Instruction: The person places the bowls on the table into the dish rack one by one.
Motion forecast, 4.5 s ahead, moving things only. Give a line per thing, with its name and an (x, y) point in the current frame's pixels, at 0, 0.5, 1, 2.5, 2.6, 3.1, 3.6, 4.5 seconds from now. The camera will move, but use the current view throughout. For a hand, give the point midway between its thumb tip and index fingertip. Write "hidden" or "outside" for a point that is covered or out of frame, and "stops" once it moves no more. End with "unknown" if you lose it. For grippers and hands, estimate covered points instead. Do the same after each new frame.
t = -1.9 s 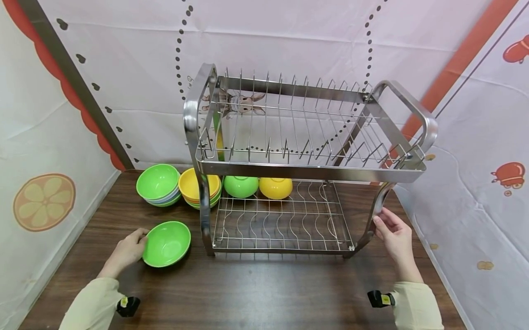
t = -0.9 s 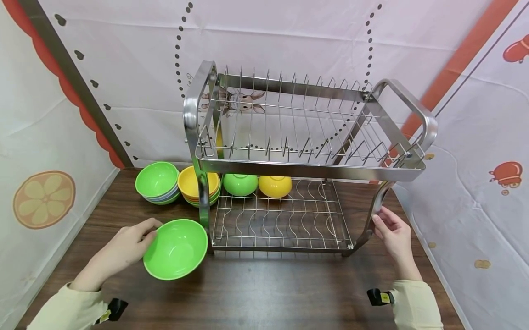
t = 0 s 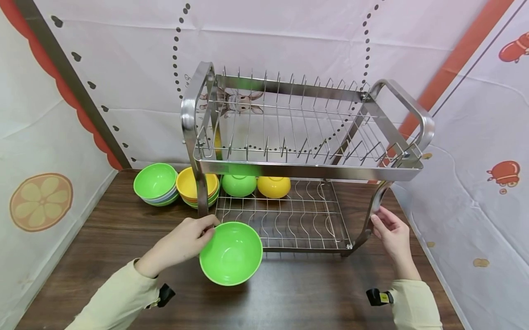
green plastic bowl: (231, 253) (251, 252) (260, 248) (276, 229) (280, 228) (295, 218) (305, 200) (313, 184)
left hand: (213, 230) (233, 229) (242, 226) (217, 201) (203, 195) (195, 192) stops
right hand: (372, 213) (370, 212) (322, 222) (277, 255) (280, 252) (292, 241) (308, 213) (325, 178)

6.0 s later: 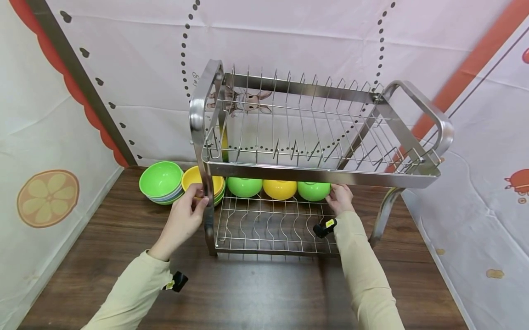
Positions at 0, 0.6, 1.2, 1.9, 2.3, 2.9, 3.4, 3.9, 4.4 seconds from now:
left hand: (202, 196) (202, 196) (203, 195) (202, 195) (202, 195) (202, 195) (203, 195) (203, 195) (193, 181)

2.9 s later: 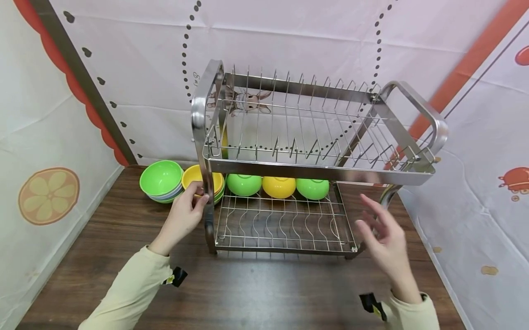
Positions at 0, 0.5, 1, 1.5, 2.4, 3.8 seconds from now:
left hand: (202, 193) (204, 192) (204, 193) (193, 179) (144, 171) (132, 173)
right hand: (359, 210) (392, 215) (380, 212) stops

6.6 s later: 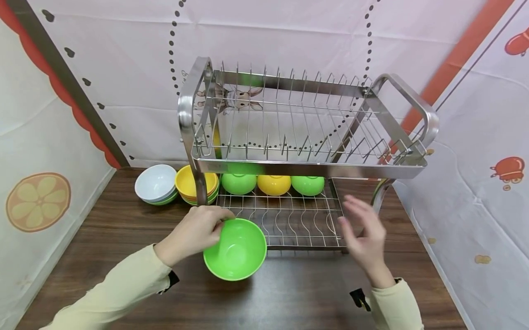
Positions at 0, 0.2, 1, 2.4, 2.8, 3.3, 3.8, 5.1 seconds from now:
green plastic bowl: (236, 249) (241, 248) (243, 242) (229, 211) stops
left hand: (224, 222) (230, 221) (233, 212) (194, 184) stops
right hand: (341, 210) (285, 244) (253, 268) (235, 218) (234, 219) (236, 224) (231, 229) (231, 230)

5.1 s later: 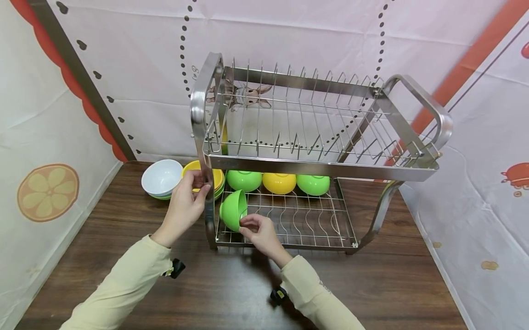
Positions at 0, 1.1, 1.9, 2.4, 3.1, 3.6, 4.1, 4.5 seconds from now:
left hand: (203, 181) (203, 181) (203, 179) (151, 153) (140, 178) (137, 177) (135, 175) (131, 173)
right hand: (237, 227) (391, 202) (382, 205) stops

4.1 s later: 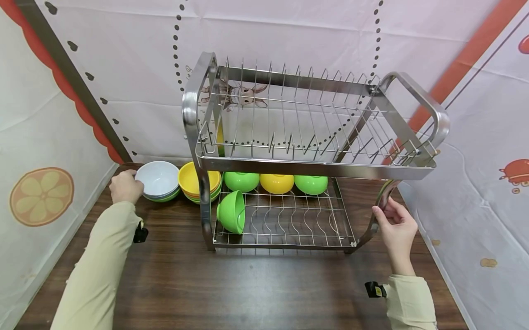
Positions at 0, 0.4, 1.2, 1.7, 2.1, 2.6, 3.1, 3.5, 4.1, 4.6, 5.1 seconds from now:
white plastic bowl: (157, 179) (154, 175) (140, 197) (148, 219) (165, 239) (204, 255) (245, 259) (260, 261) (261, 255) stops
left hand: (130, 177) (126, 175) (120, 183) (137, 194) (161, 208) (193, 225) (226, 231) (238, 236) (241, 233) (241, 232) (243, 229)
right hand: (379, 204) (379, 204) (379, 204) (379, 204) (379, 204) (379, 204) (378, 205) (377, 202) (271, 272) (270, 280) (274, 277)

